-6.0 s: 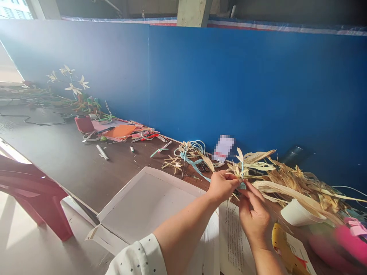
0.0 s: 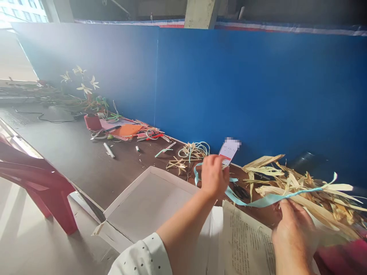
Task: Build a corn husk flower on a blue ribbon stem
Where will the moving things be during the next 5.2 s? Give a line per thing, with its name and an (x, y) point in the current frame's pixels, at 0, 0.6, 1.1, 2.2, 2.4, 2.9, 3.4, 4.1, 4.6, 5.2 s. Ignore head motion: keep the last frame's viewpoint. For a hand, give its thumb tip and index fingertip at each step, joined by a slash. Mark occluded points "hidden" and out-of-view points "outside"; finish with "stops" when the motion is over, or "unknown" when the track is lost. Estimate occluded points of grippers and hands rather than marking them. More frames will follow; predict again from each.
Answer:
corn husk flower with blue ribbon stem: hidden (276, 187) (273, 182) (274, 185) (273, 185) (267, 181) (266, 180) (267, 180) (265, 180) (264, 179)
left hand: (227, 168)/(224, 160) (259, 197)/(254, 193) (252, 189)/(253, 191) (261, 193)/(260, 192) (261, 193)/(259, 192) (258, 194)/(259, 195) (267, 197)/(264, 195) (266, 198)/(261, 195) stops

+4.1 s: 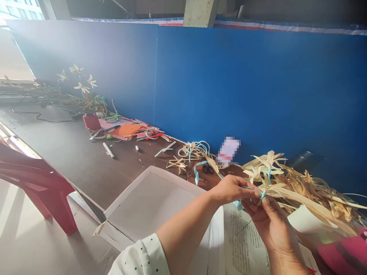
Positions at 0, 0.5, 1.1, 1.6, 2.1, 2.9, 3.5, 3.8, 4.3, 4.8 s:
corn husk flower with blue ribbon stem: (267, 179) (265, 178) (263, 178) (265, 178) (259, 177) (263, 178) stops
right hand: (264, 197)/(259, 194) (264, 196)/(260, 188) (262, 198)/(257, 197) (273, 196)/(256, 196) (257, 196)/(263, 190) (263, 194)/(259, 192) (264, 196)/(262, 194) (264, 197)/(260, 193) (266, 196)/(259, 191) (258, 195)/(261, 189)

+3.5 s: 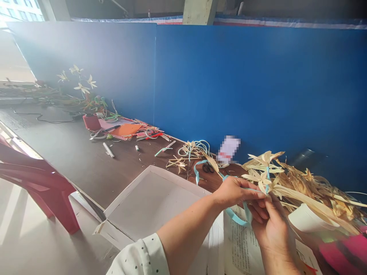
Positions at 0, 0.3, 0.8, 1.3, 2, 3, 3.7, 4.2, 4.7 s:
corn husk flower with blue ribbon stem: (267, 176) (265, 176) (262, 176) (264, 176) (268, 180) (270, 181) (268, 180) (266, 180) (273, 181)
left hand: (269, 194)/(262, 195) (268, 192)/(263, 196) (268, 190)/(260, 196) (265, 191)/(259, 192) (260, 190)/(255, 190) (258, 189)/(254, 190) (256, 185)/(253, 184) (257, 186)/(254, 183) (264, 195)/(262, 189)

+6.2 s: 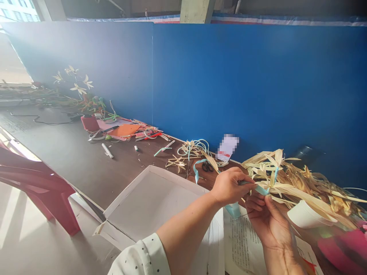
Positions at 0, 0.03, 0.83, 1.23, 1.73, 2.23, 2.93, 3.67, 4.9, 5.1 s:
corn husk flower with blue ribbon stem: (273, 179) (273, 179) (268, 178) (265, 176) (263, 177) (258, 176) (260, 176) (257, 175) (260, 176) (261, 175)
left hand: (257, 185)/(255, 183) (257, 185)/(255, 183) (255, 184)/(254, 183) (256, 183)/(254, 182) (257, 185)/(256, 183) (258, 190)/(253, 191) (255, 187)/(251, 182) (262, 187)/(251, 186) (260, 190)/(257, 190) (259, 190)/(258, 190)
right hand: (265, 197)/(265, 193) (265, 197)/(265, 193) (262, 200)/(260, 190) (262, 201)/(259, 191) (261, 203)/(255, 195) (258, 204)/(253, 197) (259, 193)/(259, 190) stops

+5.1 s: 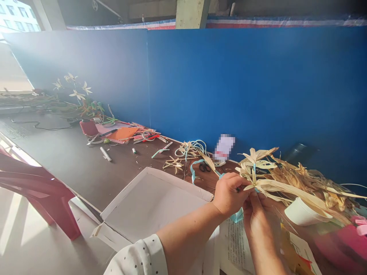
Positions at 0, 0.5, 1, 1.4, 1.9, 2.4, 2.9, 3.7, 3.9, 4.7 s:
corn husk flower with blue ribbon stem: (254, 173) (255, 174) (256, 174) (256, 175) (252, 173) (252, 173) (255, 173) (252, 173) (252, 173) (264, 174)
left hand: (253, 188)/(252, 188) (252, 189)/(253, 187) (254, 189)/(254, 192) (254, 191)/(255, 193) (247, 188)/(247, 188) (248, 186)/(246, 185) (253, 188)/(248, 186) (254, 186)/(247, 188) (255, 186)/(249, 187) (239, 182)/(240, 178)
right hand: (251, 189)/(250, 188) (250, 189)/(250, 187) (250, 190)/(253, 190) (249, 191)/(252, 190) (251, 190)/(250, 187) (252, 189)/(251, 186) (253, 190)/(253, 186) (253, 192)/(253, 188) (255, 192)/(256, 189) (260, 190)/(263, 190)

